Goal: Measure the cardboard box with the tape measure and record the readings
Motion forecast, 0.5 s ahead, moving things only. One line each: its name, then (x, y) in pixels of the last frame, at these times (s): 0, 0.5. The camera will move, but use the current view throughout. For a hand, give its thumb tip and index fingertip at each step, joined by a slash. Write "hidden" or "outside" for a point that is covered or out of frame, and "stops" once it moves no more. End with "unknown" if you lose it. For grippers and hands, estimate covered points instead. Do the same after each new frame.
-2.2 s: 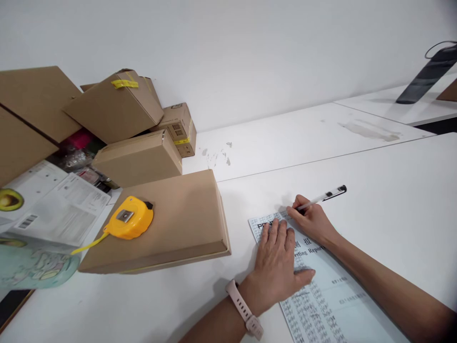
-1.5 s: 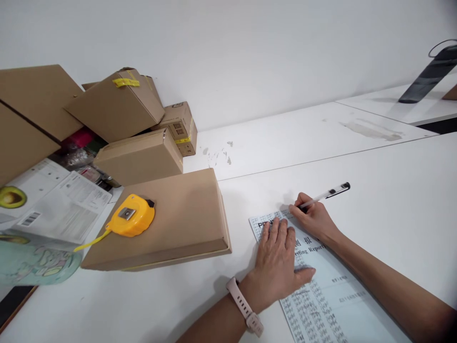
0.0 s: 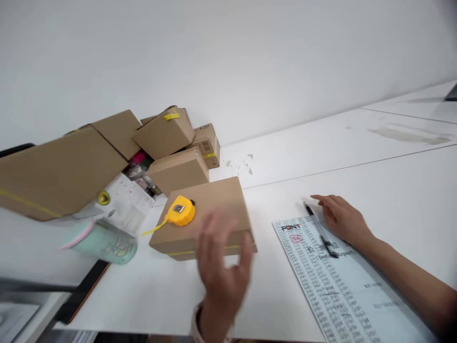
yellow tape measure: (181, 212) (188, 221)
left hand: (244, 235)/(240, 223) (187, 222)/(179, 208)
right hand: (325, 208)/(310, 199) (308, 200)/(304, 195)

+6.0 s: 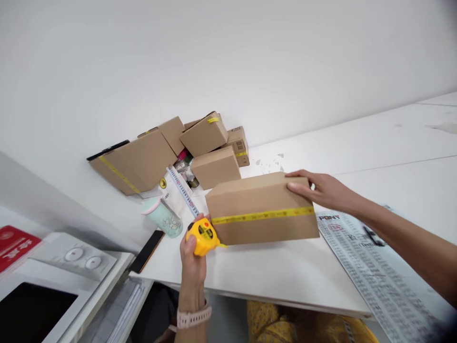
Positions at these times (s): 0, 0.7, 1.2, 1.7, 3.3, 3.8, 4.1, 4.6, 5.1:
yellow tape measure: (204, 236) (267, 282) (273, 294) (276, 283) (269, 303) (291, 308) (307, 309) (224, 204) (232, 196)
flat cardboard box with yellow tape stripe: (263, 210) (254, 192) (253, 193) (254, 195) (244, 203) (251, 202) stops
black and clear pen: (371, 233) (371, 233) (371, 233) (371, 233) (371, 233) (371, 233) (371, 233) (362, 219) (369, 191)
left hand: (192, 235)/(200, 218) (268, 294)/(272, 252) (270, 315)/(272, 267) (283, 289)/(257, 241) (261, 283)/(270, 278) unknown
right hand: (287, 185)/(285, 181) (266, 163)/(258, 163) (261, 164)/(246, 165) (262, 166)/(246, 167) (279, 213)/(257, 203) (342, 244)/(325, 229) (329, 273)/(311, 261) (345, 200)/(354, 200) (373, 190)/(362, 183)

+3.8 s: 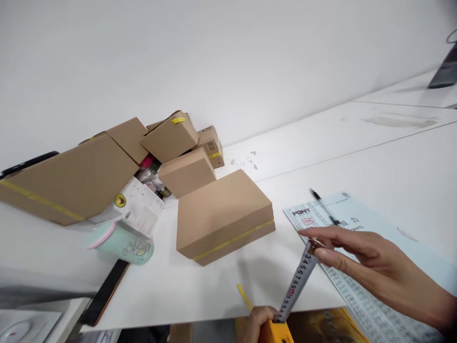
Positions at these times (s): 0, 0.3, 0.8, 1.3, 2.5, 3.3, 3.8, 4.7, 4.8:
yellow tape measure: (276, 333) (293, 326) (198, 216) (207, 206) (199, 208) stops
black and clear pen: (326, 210) (326, 210) (328, 211) (331, 184) (364, 186) (355, 187) stops
right hand: (318, 252)/(300, 236) (309, 289)/(290, 277) (312, 195)/(320, 193) (335, 184)/(325, 177) (320, 193)/(330, 198) (320, 198)/(331, 202) stops

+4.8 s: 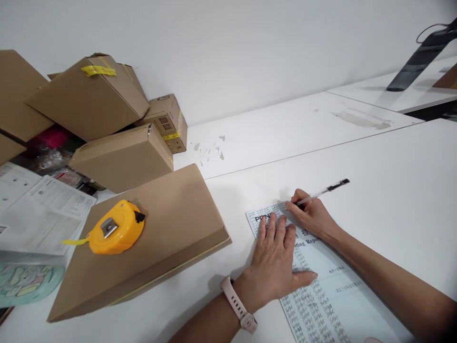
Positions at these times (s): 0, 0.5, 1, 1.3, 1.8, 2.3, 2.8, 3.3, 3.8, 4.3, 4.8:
black and clear pen: (322, 191) (321, 192) (323, 191) (322, 191) (322, 191) (323, 191) (322, 190) (324, 190) (323, 189) (292, 217) (292, 217)
right hand: (285, 203)/(296, 208) (285, 203)/(296, 209) (287, 202)/(297, 207) (286, 202)/(297, 208) (286, 202)/(298, 208) (287, 203)/(297, 208) (289, 203)/(298, 207) (289, 202)/(298, 206) (288, 202)/(299, 206) (300, 200)/(284, 188) (306, 187)/(302, 177)

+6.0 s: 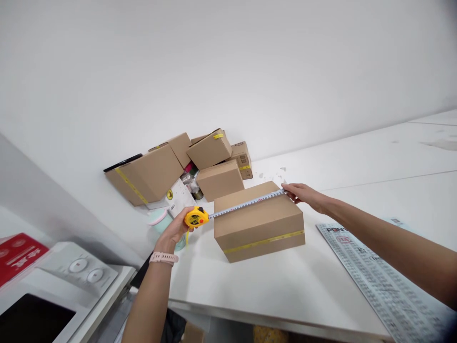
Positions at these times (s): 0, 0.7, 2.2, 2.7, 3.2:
yellow tape measure: (196, 218) (201, 217) (283, 258) (292, 265) (216, 282)
right hand: (279, 184)/(289, 196) (276, 192)/(281, 208) (243, 184)/(258, 189) (246, 187)/(258, 192) (303, 193)/(294, 194)

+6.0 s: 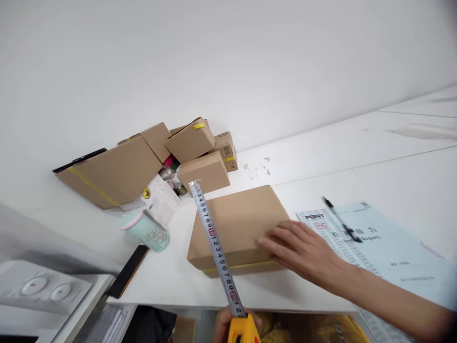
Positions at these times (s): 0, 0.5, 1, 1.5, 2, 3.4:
yellow tape measure: hidden (323, 338) (277, 286) (229, 210) (225, 206) (225, 206)
black and clear pen: (341, 220) (341, 220) (341, 220) (339, 220) (371, 196) (375, 201)
right hand: (276, 248)/(256, 239) (380, 230)/(358, 221) (362, 207)/(354, 213) (340, 204)/(333, 210) (338, 199)/(340, 208) (338, 208)/(349, 213)

